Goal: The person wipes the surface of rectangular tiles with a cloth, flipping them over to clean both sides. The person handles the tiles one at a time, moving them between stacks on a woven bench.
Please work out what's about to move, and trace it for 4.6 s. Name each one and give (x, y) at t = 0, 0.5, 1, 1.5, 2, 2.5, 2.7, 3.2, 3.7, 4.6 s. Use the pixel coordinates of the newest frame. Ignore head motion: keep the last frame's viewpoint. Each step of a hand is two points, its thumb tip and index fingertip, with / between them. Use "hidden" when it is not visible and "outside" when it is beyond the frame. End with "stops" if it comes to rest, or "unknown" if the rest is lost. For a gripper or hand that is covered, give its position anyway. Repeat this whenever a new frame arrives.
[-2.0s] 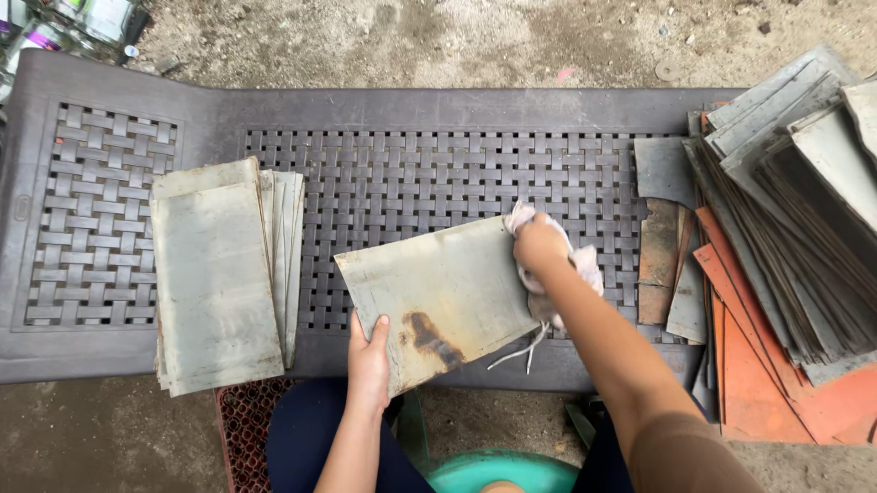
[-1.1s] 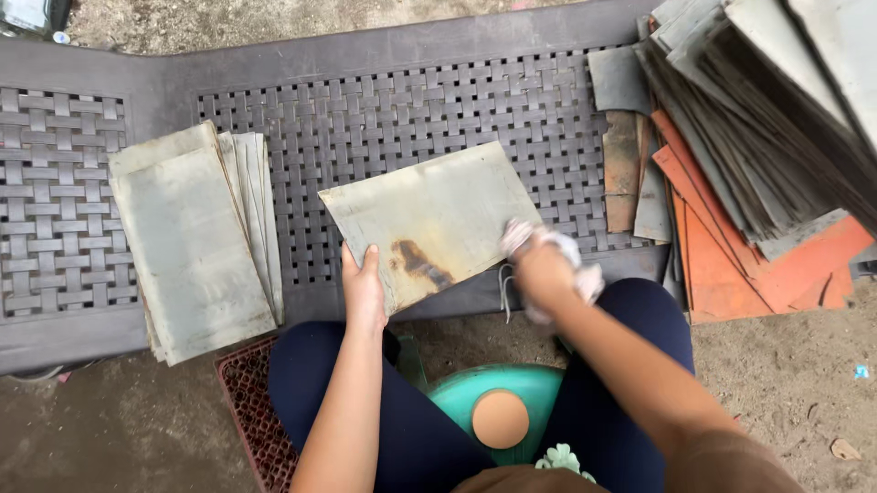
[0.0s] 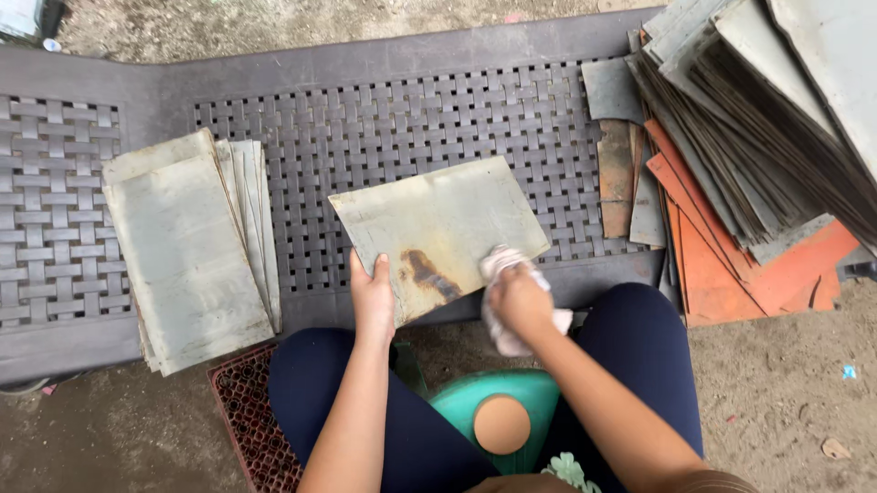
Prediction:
gray rectangular tile with brown burn stain: (438, 236) (436, 237) (433, 234) (438, 233) (445, 237) (446, 215) (431, 238) (436, 240) (442, 240) (447, 235)
dirty pinkish-white cloth: (518, 299) (520, 297) (520, 301) (455, 327) (542, 255) (581, 186) (543, 212) (464, 244) (439, 219) (440, 190)
left hand: (384, 256)/(372, 238) (379, 255)/(368, 237) (381, 257)/(369, 240) (377, 254)/(365, 237) (400, 261)/(397, 243) (422, 277)/(373, 239) (403, 288)/(367, 236) (396, 298)/(386, 244) (400, 289)/(387, 238) (407, 283)/(387, 232)
right hand: (496, 290)/(507, 283) (514, 256)/(520, 263) (529, 249)/(532, 249) (430, 324)/(435, 312) (534, 231)/(532, 219) (588, 181)/(595, 171) (547, 221)/(542, 214) (434, 279)/(425, 273) (408, 257)/(403, 254) (390, 208)/(383, 200)

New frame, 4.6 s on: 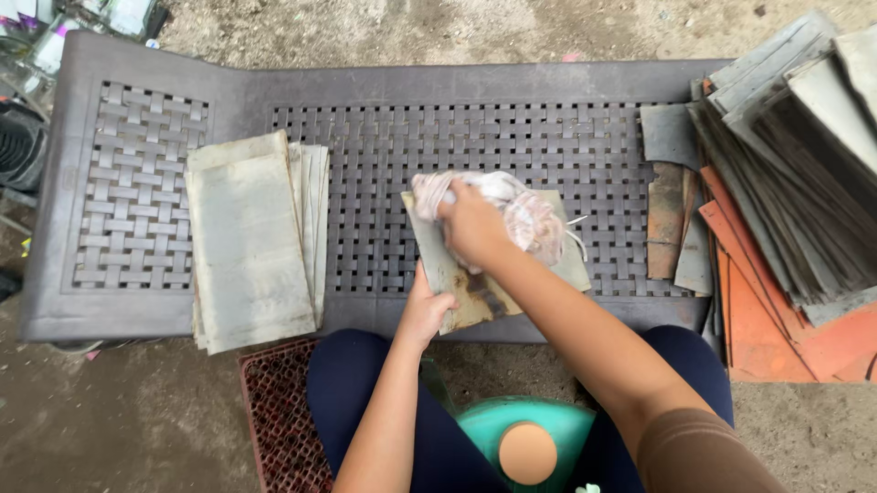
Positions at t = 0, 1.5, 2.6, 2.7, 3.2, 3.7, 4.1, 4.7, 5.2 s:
gray rectangular tile with brown burn stain: (496, 259) (498, 253) (488, 250) (485, 245) (482, 234) (473, 233) (473, 234) (460, 240) (202, 289)
dirty pinkish-white cloth: (496, 215) (517, 289) (615, 295) (585, 281) (614, 235) (545, 244) (599, 266) (565, 299) (576, 307)
left hand: (452, 299)/(439, 248) (412, 262)/(434, 240) (443, 272)/(423, 240) (447, 278)/(424, 238) (445, 266)/(418, 231) (442, 271)/(412, 238) (438, 269)/(408, 239) (407, 263)/(389, 245) (197, 355)/(181, 374)
right hand: (447, 226)/(440, 218) (467, 314)/(464, 307) (562, 278)/(565, 278) (540, 283)/(542, 282) (576, 212)/(577, 210) (515, 237)/(512, 234) (573, 246)/(571, 236) (554, 266)/(551, 262) (587, 257)/(592, 240)

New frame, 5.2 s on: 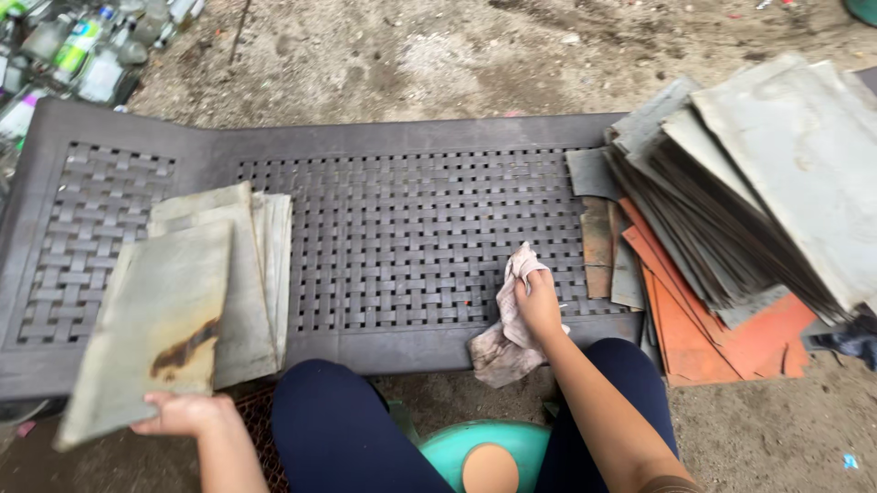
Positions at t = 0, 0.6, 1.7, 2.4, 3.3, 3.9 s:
gray rectangular tile with brown burn stain: (153, 329) (199, 304) (207, 307) stops
dirty pinkish-white cloth: (513, 323) (548, 287) (548, 287) (569, 282) (472, 296) (522, 279)
plain gray rectangular tile: (806, 175) (806, 175) (503, 257) (431, 288) (452, 303) (453, 302)
left hand: (145, 394)/(126, 417) (233, 336)/(195, 345) (374, 297)/(406, 283) (392, 315)/(386, 294) (411, 326)/(397, 302) (418, 325)/(402, 298)
right hand: (517, 277)/(521, 263) (686, 266)/(658, 266) (640, 292)/(625, 281) (598, 266)/(597, 251) (463, 278)/(469, 256) (511, 263)/(520, 242)

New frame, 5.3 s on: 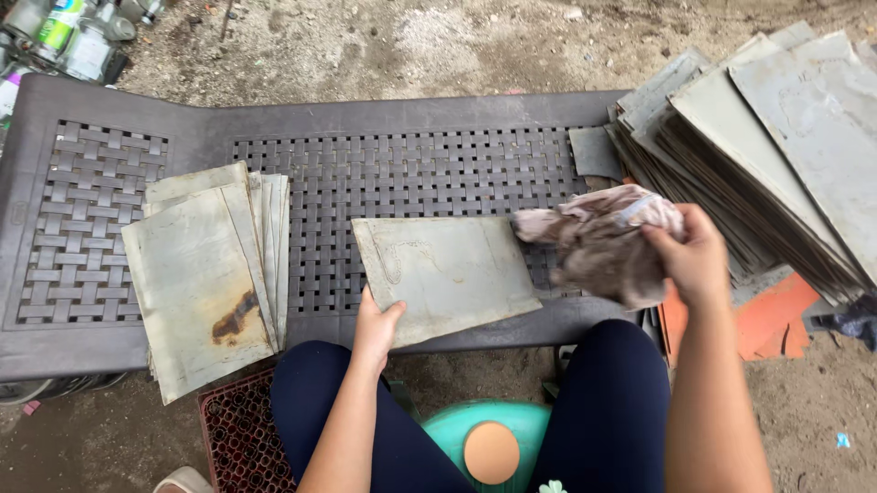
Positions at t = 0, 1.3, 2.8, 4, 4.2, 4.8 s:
dirty pinkish-white cloth: (607, 242) (465, 267) (453, 239) (474, 271) (525, 275) (525, 287)
right hand: (644, 226)/(652, 215) (422, 285)/(418, 269) (390, 231)/(393, 218) (428, 298)/(430, 281) (482, 295)/(484, 277) (487, 309)/(490, 293)

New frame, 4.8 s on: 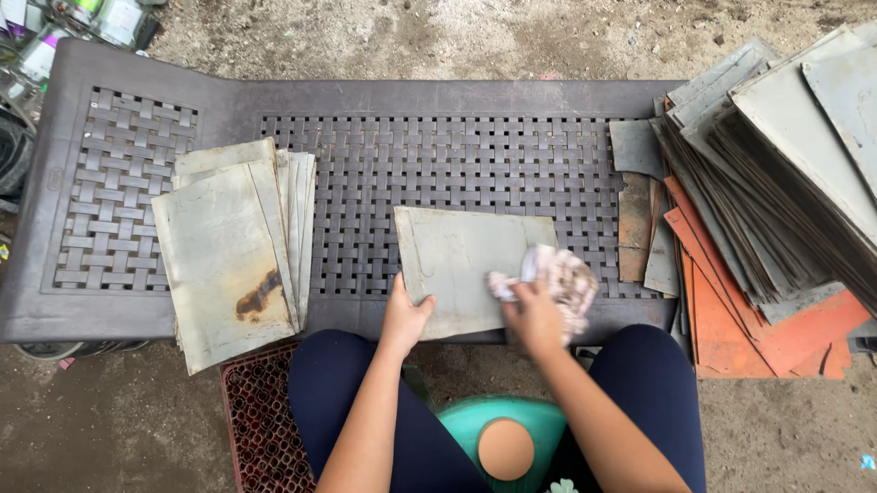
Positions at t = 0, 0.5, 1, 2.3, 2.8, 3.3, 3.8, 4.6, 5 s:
dirty pinkish-white cloth: (551, 288) (601, 270) (587, 244) (536, 225) (452, 195) (461, 203) (473, 217) stops
left hand: (433, 297)/(418, 270) (431, 294)/(412, 261) (433, 287)/(411, 258) (426, 286)/(371, 248) (432, 285)/(394, 245) stops
right hand: (509, 307)/(513, 291) (551, 256)/(556, 243) (544, 225)/(549, 216) (509, 241)/(500, 222) (430, 229)/(416, 217) (432, 217)/(422, 203) (425, 238)/(413, 220) (429, 249)/(420, 234) (430, 248)/(423, 234)

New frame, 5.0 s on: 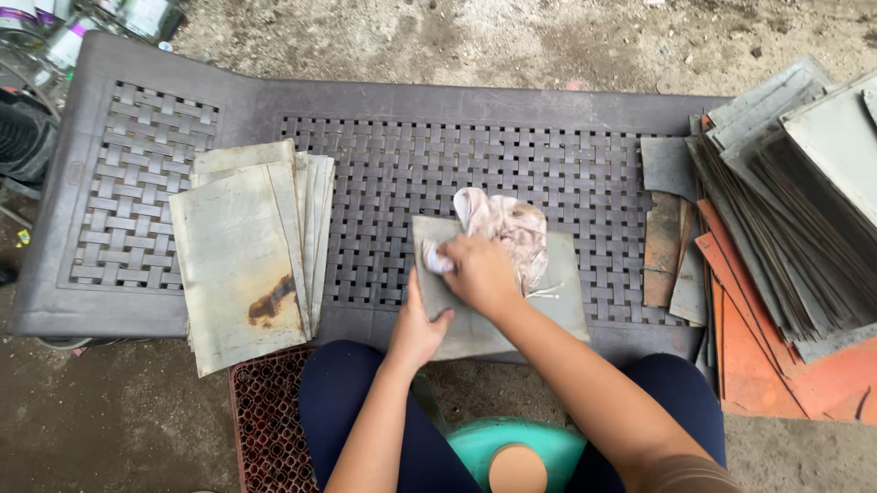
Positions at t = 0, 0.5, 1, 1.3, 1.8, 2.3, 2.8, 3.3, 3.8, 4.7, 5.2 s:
dirty pinkish-white cloth: (496, 240) (505, 259) (553, 248) (592, 318) (576, 295) (546, 287) (542, 285) (596, 277) (624, 252) (600, 318) (608, 333)
plain gray rectangular tile: (499, 288) (502, 288) (498, 291) (498, 291) (482, 294) (487, 297) (488, 298) (488, 294) (494, 293) (493, 298) (487, 290)
left hand: (451, 311)/(411, 266) (448, 314)/(416, 265) (451, 309)/(420, 265) (436, 291)/(432, 274) (415, 293)/(418, 275) (426, 297)/(421, 276) (426, 297)/(419, 275) (445, 312)/(409, 269) (445, 307)/(416, 268) (449, 315)/(405, 259) (443, 307)/(395, 255)
right hand: (451, 269)/(445, 255) (459, 310)/(448, 293) (516, 252)/(517, 236) (513, 314)/(531, 301) (534, 296)/(538, 292) (497, 304)/(505, 291) (494, 324)/(501, 307) (542, 275)/(548, 272) (577, 262)/(572, 240) (561, 345)/(558, 313) (557, 343)/(553, 312)

